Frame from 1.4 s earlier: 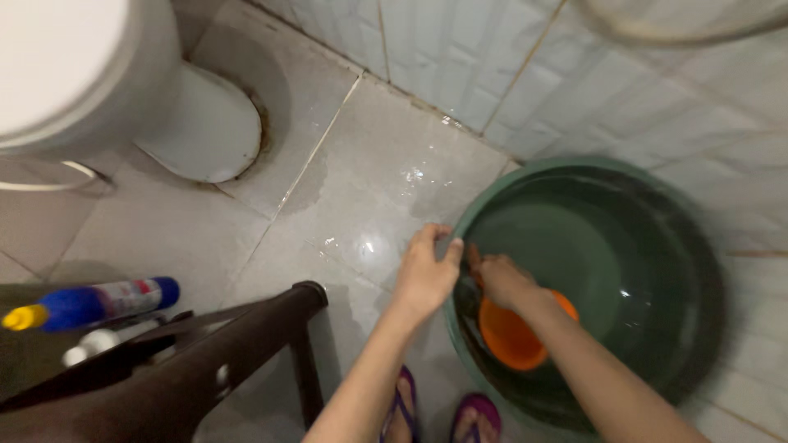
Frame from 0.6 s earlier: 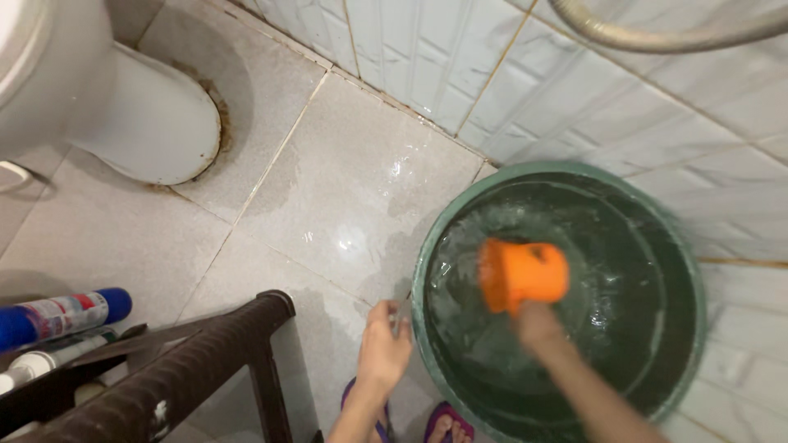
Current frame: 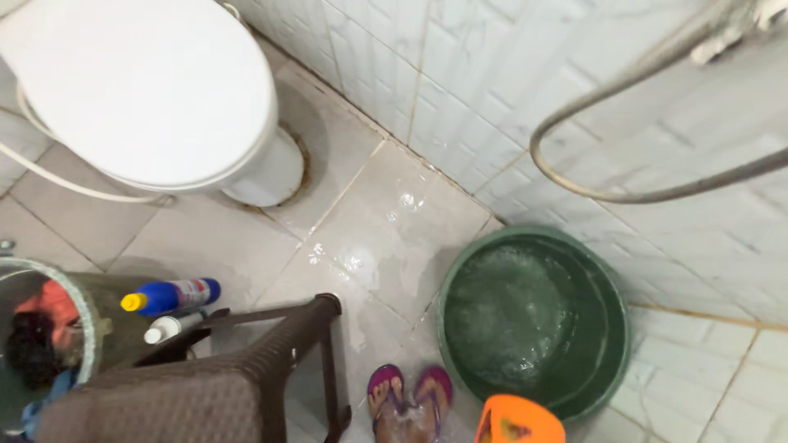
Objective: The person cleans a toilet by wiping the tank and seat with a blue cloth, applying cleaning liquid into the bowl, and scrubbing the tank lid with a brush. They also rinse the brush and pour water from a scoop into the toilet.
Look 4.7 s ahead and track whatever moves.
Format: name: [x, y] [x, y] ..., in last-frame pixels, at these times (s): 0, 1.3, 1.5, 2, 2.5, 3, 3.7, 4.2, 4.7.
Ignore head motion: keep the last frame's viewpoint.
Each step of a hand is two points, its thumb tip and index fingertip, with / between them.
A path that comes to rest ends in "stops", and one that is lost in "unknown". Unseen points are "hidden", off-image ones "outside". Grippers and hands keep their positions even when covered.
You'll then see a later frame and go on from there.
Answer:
orange plastic water scoop: [520, 422] [448, 405] [474, 338] [505, 327] [505, 327] [505, 327] hidden hidden hidden
left hand: [398, 368]/[391, 360] [392, 364]/[396, 377] [420, 370]/[422, 386] [466, 350]/[442, 337] [380, 299]/[343, 261] [207, 344]/[170, 311] [132, 403]/[127, 378] [149, 401]/[136, 368] [58, 331]/[55, 309]
right hand: [536, 440]/[547, 428] [525, 422]/[528, 387] [530, 430]/[531, 390] [478, 345]/[502, 343] [430, 262]/[473, 220] [290, 284]/[321, 225] [194, 311]/[222, 263] [226, 293]/[250, 245] [110, 188]/[141, 163]

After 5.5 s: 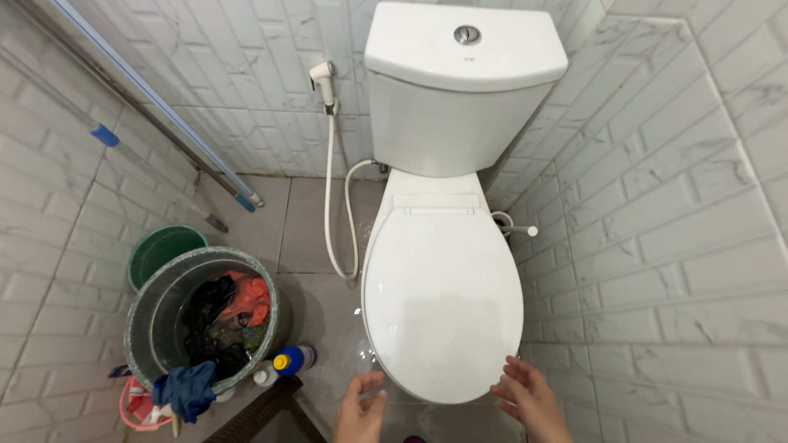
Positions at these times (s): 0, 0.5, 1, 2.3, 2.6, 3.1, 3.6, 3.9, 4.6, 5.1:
blue cloth: [186, 389] [186, 389] [186, 389] [164, 261] [237, 196] [370, 119] [430, 48] [371, 57] outside outside
left hand: [382, 395]/[378, 376] [354, 373]/[350, 359] [214, 333]/[213, 328] [159, 363]/[154, 357] [186, 311]/[180, 301] [238, 186]/[238, 165] [99, 174]/[105, 145] [125, 172]/[127, 145] [451, 8]/outside outside
right hand: [507, 374]/[509, 359] [452, 331]/[455, 313] [268, 279]/[268, 274] [162, 225]/[168, 232] [247, 164]/[240, 155] [402, 77]/[398, 66] outside [412, 1]/outside outside outside

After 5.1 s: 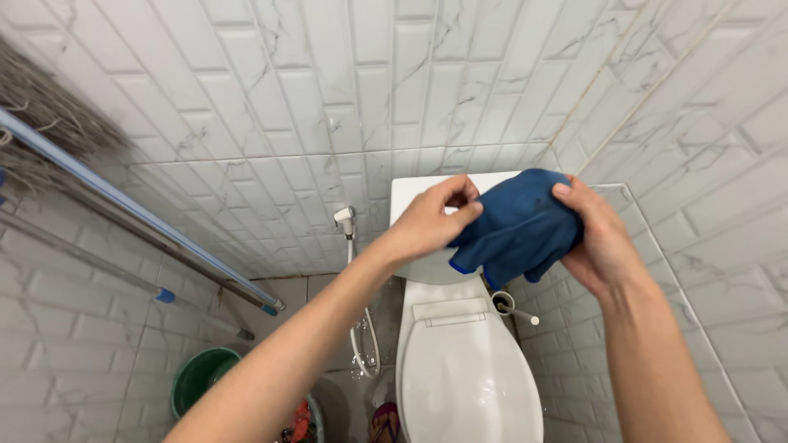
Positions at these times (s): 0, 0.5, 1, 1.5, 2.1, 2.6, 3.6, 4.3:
blue cloth: [517, 226] [504, 221] [515, 225] [562, 244] [570, 256] [564, 249] [539, 204] [531, 232]
left hand: [478, 208]/[470, 207] [509, 165]/[498, 166] [523, 160]/[507, 160] [496, 203]/[503, 178] [509, 266]/[522, 244] [580, 164]/[566, 179] [502, 140]/[515, 139] [425, 202]/[424, 182]
right hand: [561, 186]/[543, 179] [549, 207]/[556, 187] [553, 197]/[539, 201] [588, 197]/[575, 182] [627, 197]/[636, 174] [637, 202]/[627, 183] [596, 205]/[587, 193] [570, 183]/[558, 176]

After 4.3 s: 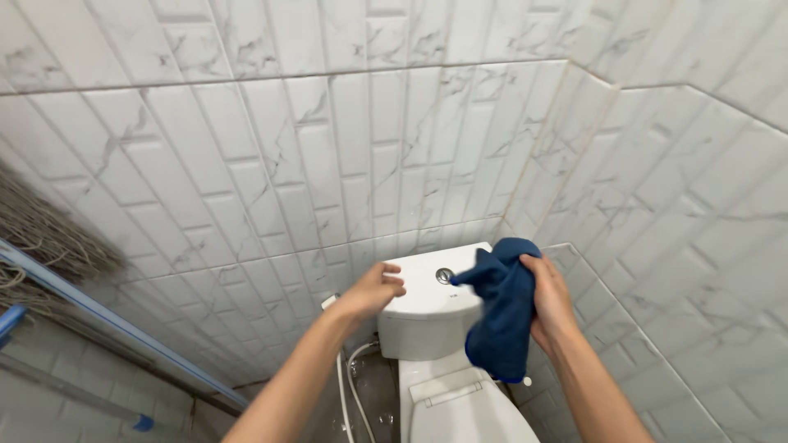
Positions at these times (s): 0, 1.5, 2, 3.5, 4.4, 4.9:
blue cloth: [502, 305] [427, 351] [424, 339] [491, 302] [502, 304] [482, 313]
left hand: [402, 291]/[398, 271] [365, 301]/[366, 300] [395, 278]/[389, 272] stops
right hand: [523, 256]/[512, 251] [441, 341]/[425, 333] [435, 329]/[422, 312] [495, 279]/[490, 262] [507, 299]/[500, 280] [494, 310]/[481, 292]

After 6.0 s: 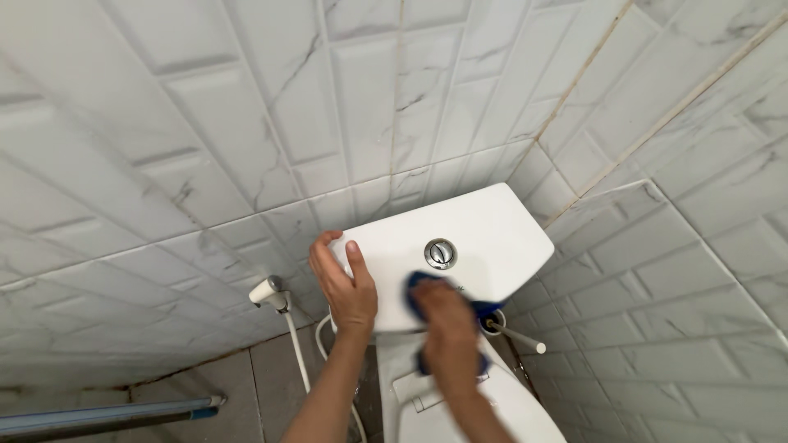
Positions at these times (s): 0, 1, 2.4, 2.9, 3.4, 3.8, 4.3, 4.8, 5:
blue cloth: [433, 310] [537, 264] [531, 277] [513, 236] [516, 240] [514, 358] [479, 387] [426, 442] [491, 380]
left hand: [350, 242]/[339, 235] [347, 244]/[335, 236] [349, 251]/[336, 245] [354, 251]/[341, 244] [351, 253]/[335, 246] [358, 339]/[333, 321] outside/[383, 438] outside outside
right hand: [436, 312]/[419, 287] [536, 270]/[519, 240] [547, 261]/[522, 236] [487, 231]/[459, 208] [501, 232]/[489, 205] [530, 322]/[509, 298] [491, 381]/[489, 355] [437, 423]/[418, 408] [498, 363]/[487, 347]

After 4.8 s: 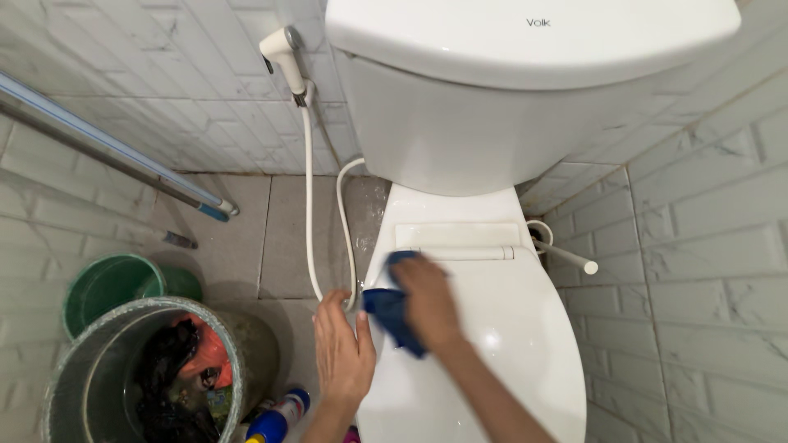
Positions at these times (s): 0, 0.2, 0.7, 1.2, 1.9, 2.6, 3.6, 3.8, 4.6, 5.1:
blue cloth: [395, 305] [500, 273] [408, 288] [481, 303] [544, 427] [555, 407] [548, 438] outside outside outside
left hand: [361, 312]/[345, 290] [353, 317]/[339, 296] [355, 331]/[340, 307] [349, 357]/[336, 335] outside/[342, 416] [373, 433]/[355, 432] outside outside outside outside/[422, 432]
right hand: [415, 292]/[401, 267] [517, 257]/[511, 236] [418, 282]/[403, 252] [457, 297]/[492, 270] [537, 413]/[555, 384] [550, 405]/[550, 367] [521, 407]/[529, 378] outside outside outside

